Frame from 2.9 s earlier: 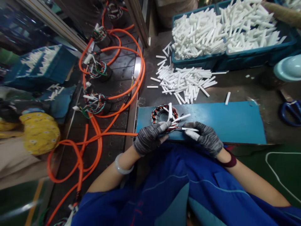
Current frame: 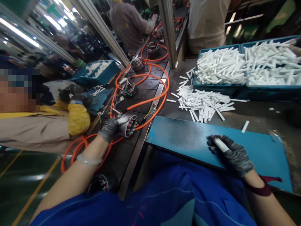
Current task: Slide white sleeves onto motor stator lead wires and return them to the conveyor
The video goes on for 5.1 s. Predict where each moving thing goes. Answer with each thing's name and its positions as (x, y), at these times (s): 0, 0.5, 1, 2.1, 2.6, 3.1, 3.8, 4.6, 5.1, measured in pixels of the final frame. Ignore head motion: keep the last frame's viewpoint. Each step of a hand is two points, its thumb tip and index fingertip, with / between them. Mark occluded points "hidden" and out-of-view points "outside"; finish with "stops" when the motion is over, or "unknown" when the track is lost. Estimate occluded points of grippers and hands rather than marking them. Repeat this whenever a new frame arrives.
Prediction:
motor stator with orange cable: (128, 126) (176, 131) (177, 131) (192, 139) (189, 138) (190, 139) (191, 138) (193, 139) (186, 135)
left hand: (130, 116)/(133, 119) (177, 137)/(184, 131) unknown

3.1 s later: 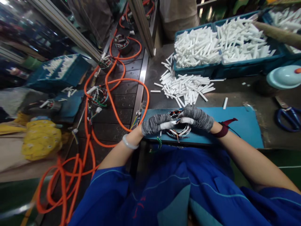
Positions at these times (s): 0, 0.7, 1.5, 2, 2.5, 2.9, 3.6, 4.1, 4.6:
motor stator with orange cable: (178, 124) (178, 124) (181, 125) (173, 122) (178, 118) (178, 119) (178, 117) (179, 118) (180, 120)
left hand: (172, 125)/(174, 126) (176, 124)/(175, 122) (186, 124)/(183, 117) (170, 132)/(172, 119) (178, 131)/(181, 122) (183, 129)/(178, 121) (183, 127)/(181, 121) (180, 132)/(178, 123) (184, 135)/(179, 124)
right hand: (181, 120)/(176, 121) (180, 116)/(180, 119) (193, 120)/(190, 115) (186, 126)/(182, 122) (192, 114)/(187, 113) (197, 121)/(193, 117) (191, 117)/(187, 111) (186, 127)/(186, 125) (214, 110)/(215, 105)

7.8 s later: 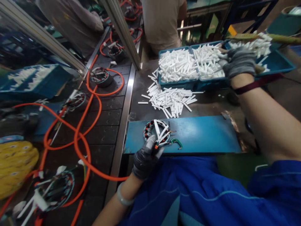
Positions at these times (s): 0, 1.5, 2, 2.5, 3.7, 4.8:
motor stator with orange cable: (157, 133) (156, 133) (157, 133) (157, 132) (70, 152) outside
white sleeve: hidden (182, 130) (170, 136) (170, 132) hidden hidden
left hand: (161, 146)/(157, 137) (160, 146)/(161, 138) (160, 146)/(164, 137) (162, 147)/(164, 138) (93, 137)/(82, 137) outside

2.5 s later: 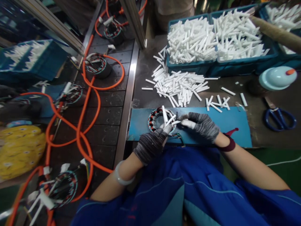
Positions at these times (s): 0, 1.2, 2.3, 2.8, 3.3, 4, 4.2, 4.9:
motor stator with orange cable: (161, 121) (74, 135) outside stops
motor stator with orange cable: (98, 65) (98, 65) (98, 65) (98, 65) (98, 65) (107, 82) (110, 85) (110, 88)
left hand: (166, 136)/(168, 127) (96, 123)/(85, 122) outside (71, 96)/(65, 91) (111, 76)/(103, 64) (106, 76)/(102, 73) (100, 68)/(94, 68) (108, 100)/(100, 81)
right hand: (182, 122)/(178, 119) (189, 131)/(185, 127) stops

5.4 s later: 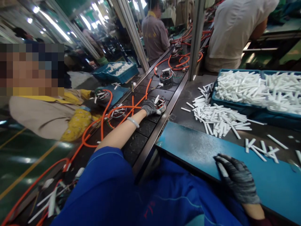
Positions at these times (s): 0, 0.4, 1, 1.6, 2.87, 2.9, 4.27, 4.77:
motor stator with orange cable: (166, 109) (176, 119) (198, 142) (196, 141) (194, 144) (194, 145) (192, 140) (197, 144)
right hand: (220, 165)/(216, 158) (220, 164)/(217, 157) (214, 144)/(210, 136) (203, 131)/(202, 128) unknown

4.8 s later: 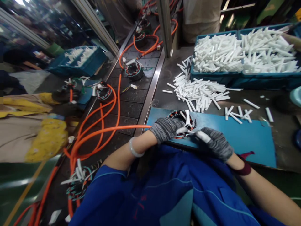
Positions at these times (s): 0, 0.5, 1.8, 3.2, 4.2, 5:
white sleeve: hidden hidden hidden (203, 138) hidden (190, 138)
left hand: (185, 129)/(182, 127) (189, 140)/(179, 120) (186, 137)/(185, 130) (181, 134)/(181, 129) (177, 138)/(180, 131) (170, 137)/(181, 134)

